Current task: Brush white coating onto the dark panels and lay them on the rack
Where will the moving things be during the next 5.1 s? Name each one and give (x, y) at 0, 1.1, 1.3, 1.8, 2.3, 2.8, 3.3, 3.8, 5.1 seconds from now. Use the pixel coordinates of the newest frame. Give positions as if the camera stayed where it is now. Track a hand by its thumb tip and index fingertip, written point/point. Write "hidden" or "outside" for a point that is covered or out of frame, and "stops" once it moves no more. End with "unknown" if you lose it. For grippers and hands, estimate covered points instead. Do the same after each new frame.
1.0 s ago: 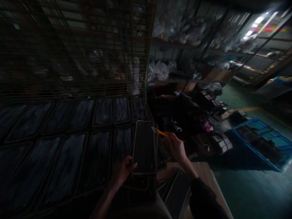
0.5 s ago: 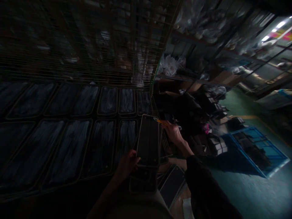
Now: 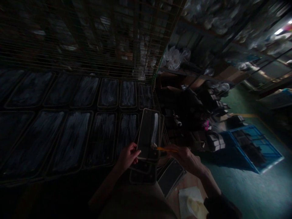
yellow-handled brush: (163, 149) (155, 120) (153, 113) (153, 151) (165, 117) (162, 115) (160, 152) (161, 158) (175, 136)
right hand: (171, 153)/(165, 149) (162, 120)/(158, 119) (156, 115)/(153, 112) (161, 154)/(154, 151) (168, 120)/(165, 117) (164, 117)/(161, 114) (169, 156)/(162, 153) (170, 161)/(164, 156) (181, 138)/(175, 135)

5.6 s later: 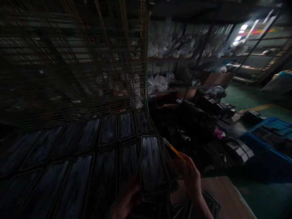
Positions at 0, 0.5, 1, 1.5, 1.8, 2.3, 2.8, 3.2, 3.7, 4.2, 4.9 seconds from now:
yellow-handled brush: (175, 151) (173, 163) (174, 163) (177, 163) (174, 159) (161, 146) (167, 181) (164, 208) (161, 148) (154, 152) (153, 205)
dark rounded rectangular panel: (153, 163) (152, 145) (142, 121) stops
dark rounded rectangular panel: hidden (154, 164) (154, 164) (154, 164) (155, 170) (148, 174) (150, 175) (148, 175) (148, 175) (146, 174) (145, 175)
left hand: (143, 184)/(144, 176) (141, 151)/(142, 142) (141, 127)/(138, 126) (141, 139)/(140, 135) (143, 190)/(139, 184) (144, 194)/(138, 193) (144, 192)/(140, 199) (143, 192)/(139, 201) (142, 193)/(139, 200) (141, 193)/(138, 201) (139, 194)/(137, 202)
right hand: (182, 164)/(178, 156) (168, 173)/(164, 167) (167, 174)/(164, 167) (174, 178)/(168, 167) (179, 167)/(174, 162) (165, 152)/(161, 148) (172, 189)/(167, 184) (174, 205)/(168, 202) (164, 149)/(161, 147) (158, 155)/(155, 153) (163, 207)/(157, 204)

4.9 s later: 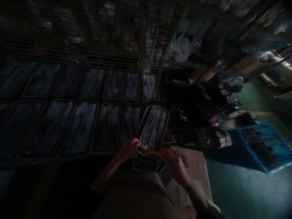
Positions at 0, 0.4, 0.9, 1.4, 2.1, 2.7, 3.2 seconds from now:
yellow-handled brush: (154, 153) (170, 123) (159, 158) (171, 148) (178, 133) (183, 120) (184, 131)
dark rounded rectangular panel: (154, 131) (154, 132) (156, 132) (161, 135) (166, 139) (163, 139) (109, 129)
left hand: (140, 143)/(138, 148) (140, 144)/(139, 147) (141, 144)/(139, 148) (143, 145)/(140, 149) (144, 145)/(140, 148) (140, 142)/(141, 141) (97, 145)/(97, 141)
right hand: (163, 156)/(157, 153) (174, 125)/(171, 122) (167, 164)/(162, 159) (183, 150)/(178, 147) (187, 137)/(181, 134) (188, 129)/(186, 124) (189, 139)/(189, 133)

